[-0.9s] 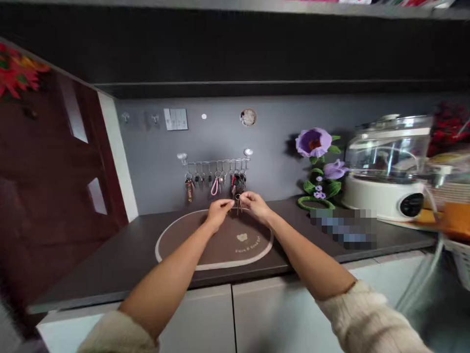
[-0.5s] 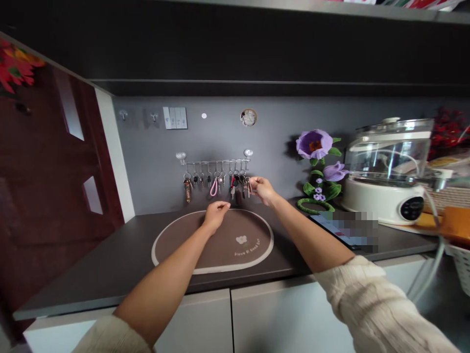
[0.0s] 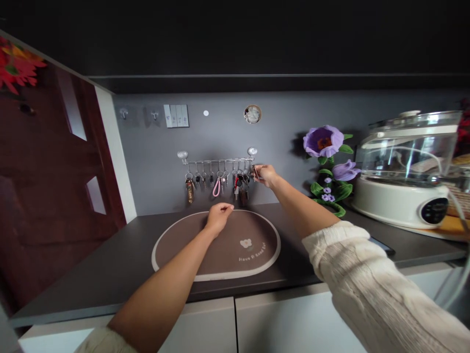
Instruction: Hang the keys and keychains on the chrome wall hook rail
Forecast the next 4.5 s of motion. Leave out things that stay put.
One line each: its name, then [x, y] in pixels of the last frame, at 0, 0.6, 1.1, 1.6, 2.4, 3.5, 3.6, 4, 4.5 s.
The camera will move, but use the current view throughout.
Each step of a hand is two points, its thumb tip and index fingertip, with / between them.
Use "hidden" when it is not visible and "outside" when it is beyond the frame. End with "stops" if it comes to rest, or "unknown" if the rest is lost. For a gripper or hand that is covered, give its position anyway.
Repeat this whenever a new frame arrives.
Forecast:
brown wooden pendant keychain: [190, 189] [190, 189] [190, 189] [190, 189] [190, 189] [209, 184] [208, 182] [205, 169] [198, 193]
bunch of keys with red and black fobs: [241, 185] [241, 185] [241, 185] [241, 185] [241, 185] [241, 181] [242, 181] [242, 164] [249, 199]
left hand: [234, 206]/[234, 208] [233, 205]/[233, 207] [230, 206]/[231, 207] [222, 215]/[210, 190] [196, 210]/[176, 187] [208, 172]/[200, 173] [207, 169]/[202, 171] [203, 161]/[203, 160] [202, 179]/[202, 178]
right hand: [254, 168]/[253, 168] [255, 173]/[255, 173] [256, 177]/[254, 177] [244, 193]/[245, 184] [244, 208]/[257, 181] [237, 173]/[254, 167] [238, 170]/[254, 165] [239, 152]/[251, 143] [238, 192]/[245, 181]

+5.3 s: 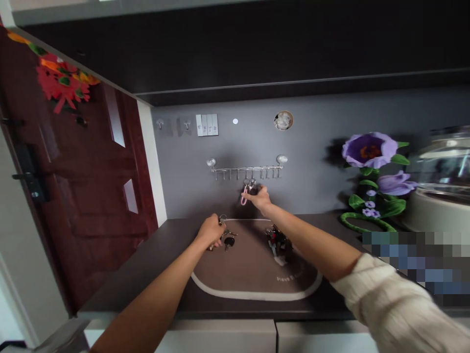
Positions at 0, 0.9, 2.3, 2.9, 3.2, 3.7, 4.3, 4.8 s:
brown wooden pendant keychain: [215, 243] hidden [206, 241] [206, 241] [206, 241] [215, 236] [219, 232] [219, 228]
pink loop strap keychain: [245, 195] [250, 218] [246, 245] stops
left hand: [226, 226]/[222, 225] [221, 214]/[217, 221] [217, 213]/[218, 212] [217, 221]/[220, 222] [219, 222]/[220, 222] [220, 217]/[222, 217] [218, 210]/[220, 212] [218, 206]/[220, 206]
right hand: [242, 192]/[258, 186] [245, 211]/[247, 210] [230, 209]/[232, 213] [226, 220]/[231, 227] [228, 221]/[229, 224] [226, 216]/[225, 219] [224, 210]/[225, 210] [223, 207]/[224, 209]

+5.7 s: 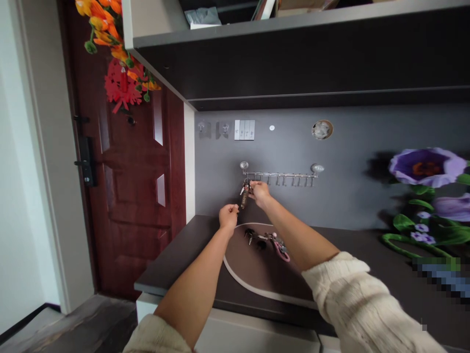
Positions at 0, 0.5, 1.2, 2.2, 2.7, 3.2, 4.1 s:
small black-headed key: hidden hidden hidden hidden [249, 227] [250, 220] [255, 216]
left hand: [237, 205]/[239, 209] [235, 205]/[238, 209] [237, 209]/[240, 211] [248, 229]/[248, 229] [250, 221]/[250, 220] [251, 215]/[251, 213] [253, 212]/[253, 212]
right hand: [251, 183]/[250, 183] [249, 187]/[246, 186] [250, 193]/[249, 194] [257, 233]/[254, 235] [258, 235]/[254, 234] [254, 218]/[251, 218] [258, 212]/[257, 213]

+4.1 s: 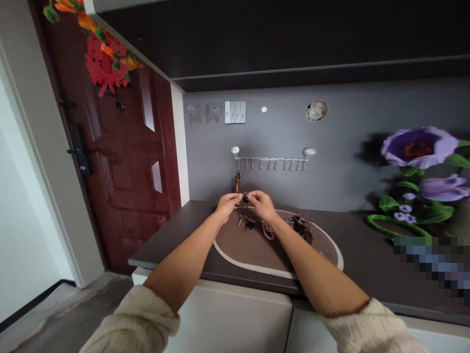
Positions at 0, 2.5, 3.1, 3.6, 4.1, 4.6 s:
small black-headed key: [245, 199] [245, 176] stops
left hand: [243, 195]/[243, 195] [236, 201]/[237, 203] [242, 210]/[239, 215] [242, 214]/[241, 214] [242, 209]/[242, 210] [242, 204]/[242, 204]
right hand: [248, 196]/[247, 197] [247, 172]/[246, 174] [252, 202]/[250, 203] [249, 216]/[247, 217] [249, 217]/[247, 216] [249, 210]/[246, 210]

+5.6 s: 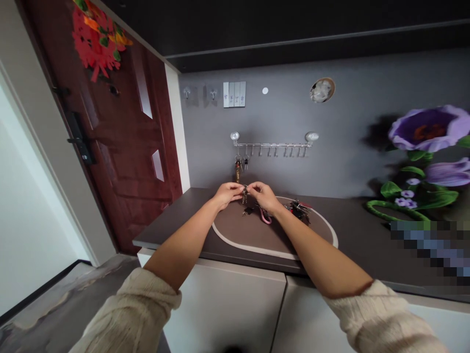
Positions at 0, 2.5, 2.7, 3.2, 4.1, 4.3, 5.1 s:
silver keys on a ring: [245, 193] [252, 165] stops
key with black fob: [249, 211] [249, 211] [249, 211] [249, 211] [247, 210] [246, 209] [248, 201]
left hand: [244, 188]/[244, 187] [241, 192]/[242, 194] [242, 192]/[243, 194] [246, 199]/[246, 198] [252, 207]/[251, 208] [250, 204]/[250, 205] [246, 194]/[247, 193]
right hand: [247, 188]/[248, 190] [256, 159]/[255, 159] [257, 162]/[257, 161] [258, 184]/[256, 183] [258, 203]/[256, 204] [258, 204]/[256, 204] [252, 199]/[251, 199]

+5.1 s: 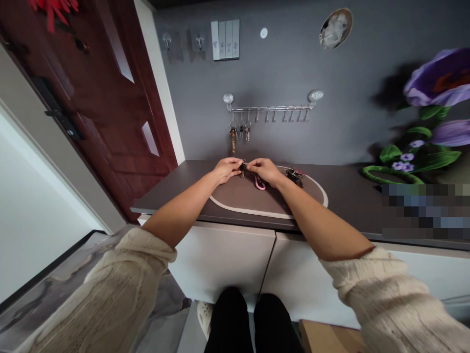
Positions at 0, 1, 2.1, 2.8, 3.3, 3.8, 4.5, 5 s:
key with black fob: [244, 169] [248, 167] [260, 125] [260, 128] stops
left hand: [242, 162]/[243, 162] [247, 164]/[246, 162] [244, 163]/[245, 166] [244, 163]/[245, 165] [245, 164]/[245, 167] [247, 169]/[245, 168] [251, 175]/[254, 174] [251, 167]/[251, 169]
right hand: [248, 167]/[247, 168] [251, 161]/[251, 163] [265, 120]/[262, 121] unknown

